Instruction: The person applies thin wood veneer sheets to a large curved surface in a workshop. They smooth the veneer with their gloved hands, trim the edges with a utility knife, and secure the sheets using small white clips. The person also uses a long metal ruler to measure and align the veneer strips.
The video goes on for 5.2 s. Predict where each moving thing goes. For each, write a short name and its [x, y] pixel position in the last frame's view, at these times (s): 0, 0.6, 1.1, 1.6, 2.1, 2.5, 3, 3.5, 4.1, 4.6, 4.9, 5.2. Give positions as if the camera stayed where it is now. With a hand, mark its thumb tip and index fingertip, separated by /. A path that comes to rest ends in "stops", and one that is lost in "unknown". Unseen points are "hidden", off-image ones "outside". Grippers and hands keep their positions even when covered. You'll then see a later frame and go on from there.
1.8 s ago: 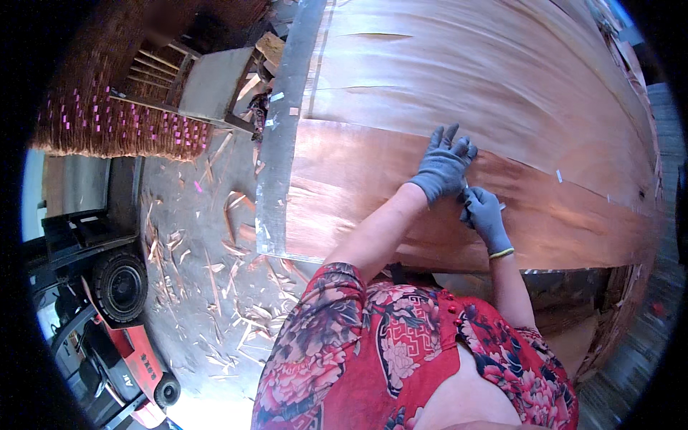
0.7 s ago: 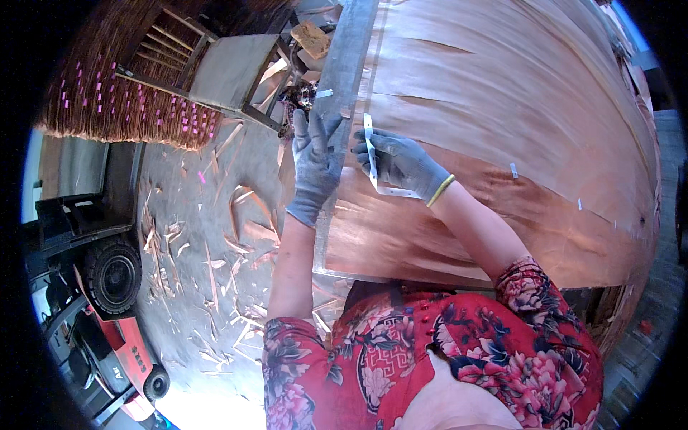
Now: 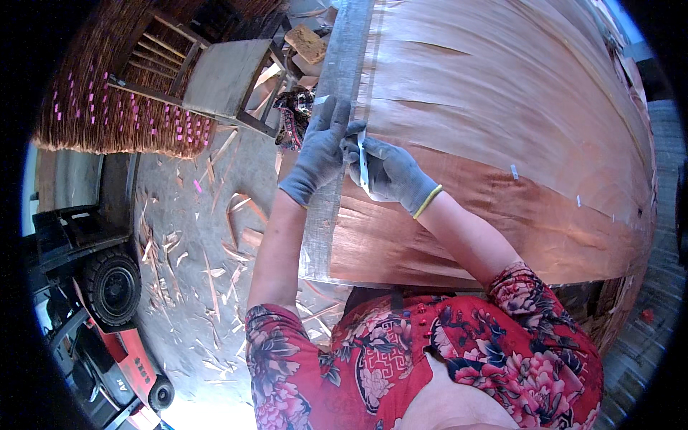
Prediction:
white perforated tape strip: [363, 167] [370, 176] [360, 186] [351, 195] [355, 190] stops
left hand: [349, 141]/[338, 97] [342, 134]/[359, 110] [342, 132]/[361, 115] [362, 145]/[360, 109] [379, 186]/[367, 145] [390, 194]/[365, 152] [389, 159]/[363, 121] [390, 153]/[361, 118] [292, 230]/[292, 191] [249, 203]/[243, 164] [260, 136]/[259, 109] [268, 75]/[267, 57]
right hand: [364, 139]/[350, 140] [372, 163]/[355, 165] [355, 249]/[344, 255] [341, 239]/[333, 249] [353, 281]/[352, 298] [422, 235]/[412, 249] [451, 214]/[468, 189] [451, 212]/[466, 188] [437, 190]/[456, 178] [441, 200]/[456, 185] [441, 198]/[455, 186] [405, 111]/[419, 100]

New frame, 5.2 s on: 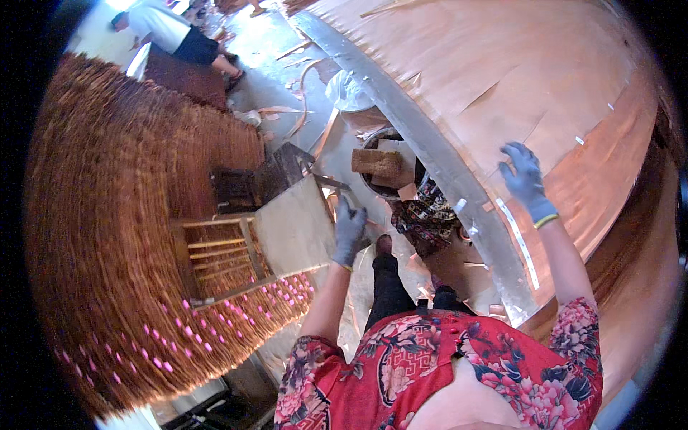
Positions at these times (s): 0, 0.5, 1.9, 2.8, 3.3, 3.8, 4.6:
white perforated tape strip: hidden hidden [382, 224] [387, 231] [394, 269] hidden hidden
left hand: [361, 209]/[342, 195] [352, 140]/[333, 126] [373, 221]/[374, 217] [391, 231]/[398, 227] [379, 232]/[398, 240] [380, 257]/[384, 267] [374, 255]/[372, 259]
right hand: [504, 165]/[506, 150] [470, 148]/[477, 129] [377, 205]/[369, 207] [386, 236]/[389, 236] [398, 232]/[398, 207] [387, 259]/[383, 227] [375, 259]/[374, 241]

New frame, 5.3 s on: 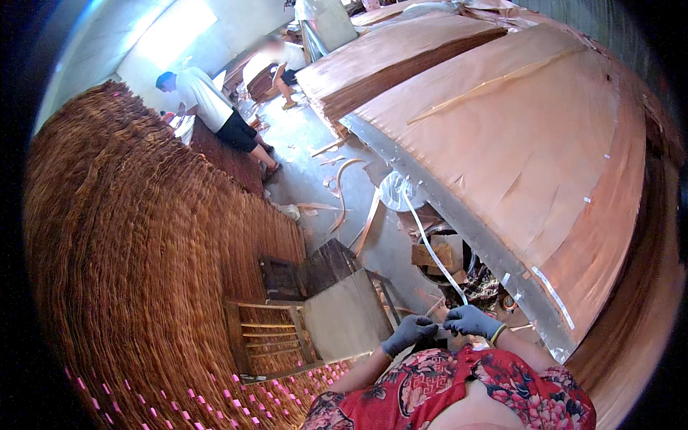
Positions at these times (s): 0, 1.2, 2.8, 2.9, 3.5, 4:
white perforated tape strip: hidden hidden [475, 251] [466, 253] [441, 267] [447, 273]
left hand: [436, 327]/[435, 331] [436, 329]/[433, 334] [425, 272]/[427, 277] [427, 272]/[429, 278] [428, 292]/[436, 291] [431, 307]/[428, 306]
right hand: [446, 326]/[447, 328] [443, 329]/[446, 330] [519, 239]/[516, 226] [501, 251]/[496, 238] [434, 294]/[433, 286] [435, 306]/[435, 306]

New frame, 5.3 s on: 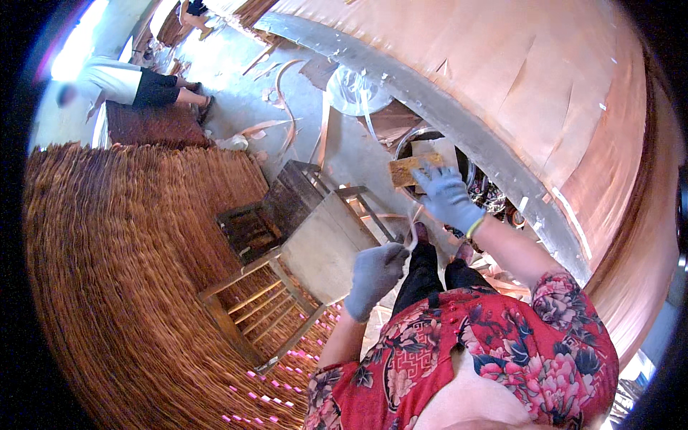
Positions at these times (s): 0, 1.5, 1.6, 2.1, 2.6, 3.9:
white perforated tape strip: [414, 231] [416, 183] [396, 194] [439, 243] [485, 298] [585, 260]
yellow-brown sponge: [414, 170] [432, 170] [432, 169] [440, 185] stops
left hand: [406, 255]/[406, 254] [404, 190]/[405, 197] [367, 212]/[369, 218] [395, 297]/[394, 300] [461, 302]/[458, 301] [580, 260]/[570, 260]
right hand: [426, 196]/[416, 169] [447, 184]/[444, 173] [446, 181]/[445, 177] [418, 290]/[403, 267] [513, 302]/[506, 299] [589, 274]/[583, 275]

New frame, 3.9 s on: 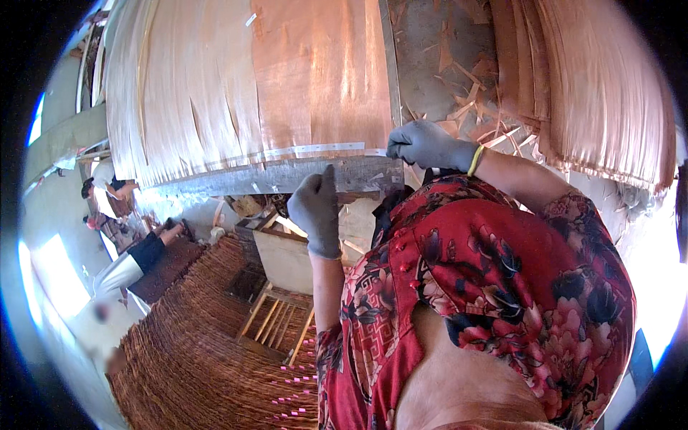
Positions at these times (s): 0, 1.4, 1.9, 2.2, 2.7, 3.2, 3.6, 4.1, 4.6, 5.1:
white perforated tape strip: [360, 154] [406, 121] [494, 56] outside outside hidden hidden hidden hidden hidden
left hand: [337, 171]/[329, 179] [402, 115]/[374, 86] [367, 138]/[359, 115] [364, 37]/[332, 22] unknown
right hand: [394, 154]/[395, 157] [414, 121]/[418, 115] [473, 38]/[471, 43] outside [546, 40]/[550, 44] unknown

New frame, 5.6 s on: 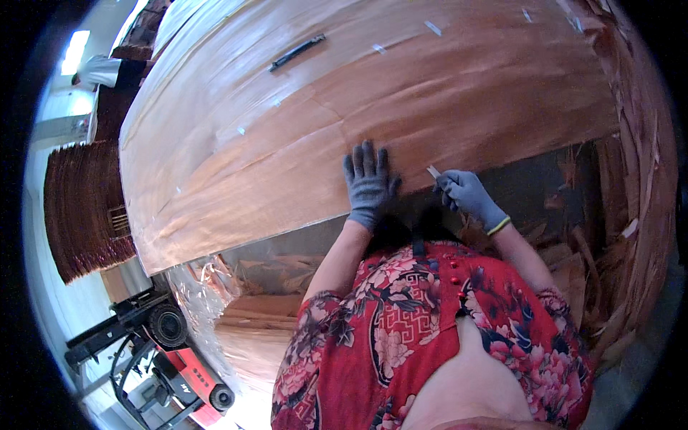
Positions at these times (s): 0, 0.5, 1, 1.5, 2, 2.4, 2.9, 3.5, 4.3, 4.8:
white perforated tape strip: [434, 172] [491, 187] [521, 238] [537, 215] [559, 189] [569, 114] [504, 6] outside outside outside
black utility knife: [297, 53] [298, 58] [258, 71] [352, 75] [274, 141] [304, 105] [343, 104] [364, 143] [441, 2] outside
left hand: [397, 179]/[380, 148] [307, 78]/[291, 61] [258, 90]/[253, 65] [348, 84]/[344, 71] [273, 148]/[259, 134] [294, 127]/[287, 107] [350, 121]/[327, 123] [368, 165]/[350, 181] [422, 24]/[413, 37] [416, 16]/[403, 26]
right hand: [442, 181]/[441, 191] [498, 201]/[490, 206] [519, 244]/[513, 250] [534, 216]/[529, 213] [555, 193]/[550, 194] [570, 118]/[566, 128] [510, 8]/[510, 15] outside outside outside

